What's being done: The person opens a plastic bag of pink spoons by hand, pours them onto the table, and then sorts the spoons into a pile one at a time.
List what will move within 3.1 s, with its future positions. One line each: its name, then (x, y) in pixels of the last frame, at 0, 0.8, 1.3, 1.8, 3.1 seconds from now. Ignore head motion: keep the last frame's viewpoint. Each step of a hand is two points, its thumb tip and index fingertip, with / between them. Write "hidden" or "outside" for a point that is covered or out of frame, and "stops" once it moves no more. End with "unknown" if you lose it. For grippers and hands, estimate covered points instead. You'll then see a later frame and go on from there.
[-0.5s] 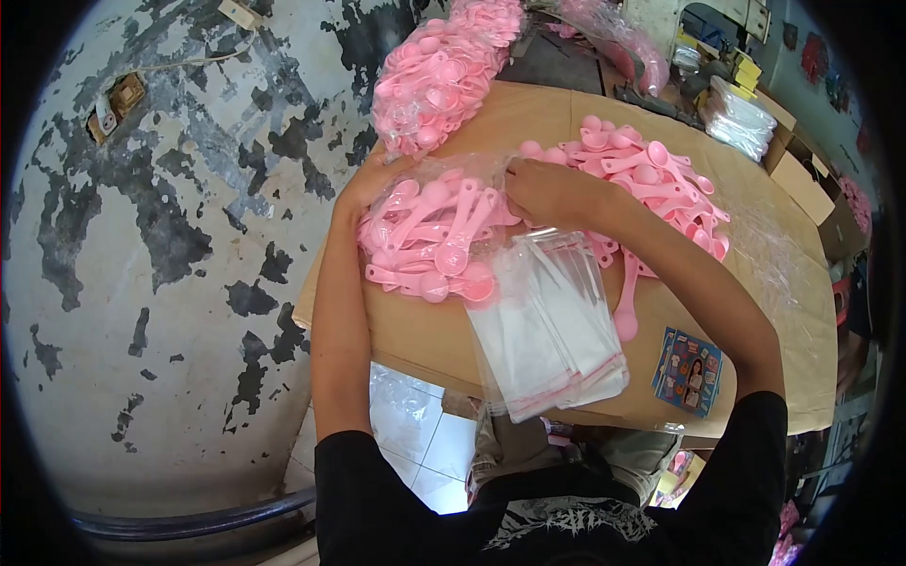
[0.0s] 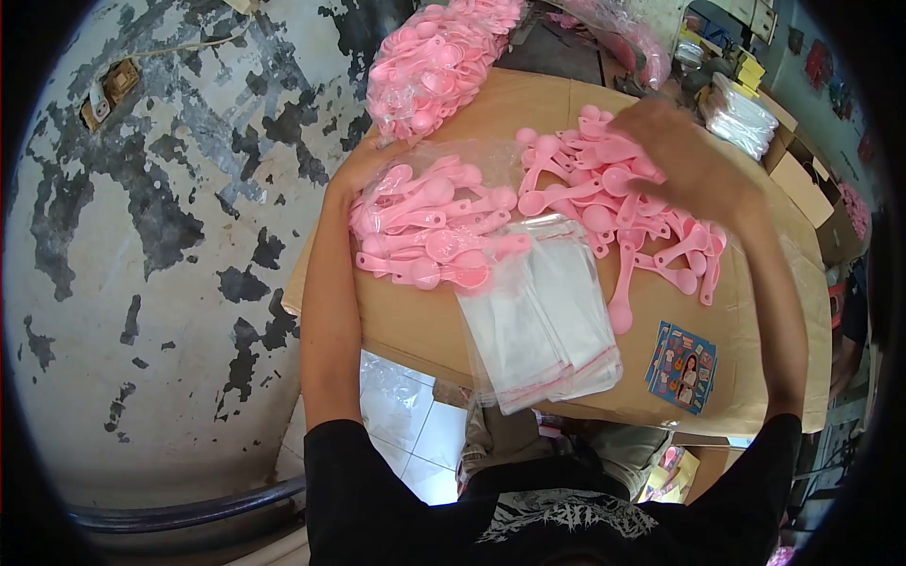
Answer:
small bunch of pink spoons: (488, 226) (594, 132) hidden hidden hidden
left hand: (414, 136)/(417, 145) (409, 137)/(413, 143) (410, 136)/(414, 138) (411, 137)/(415, 144) (412, 137)/(406, 120)
right hand: (631, 171)/(619, 138) (647, 159)/(634, 131) (488, 214)/(488, 194) (499, 206)/(501, 185) (486, 230)/(483, 221)

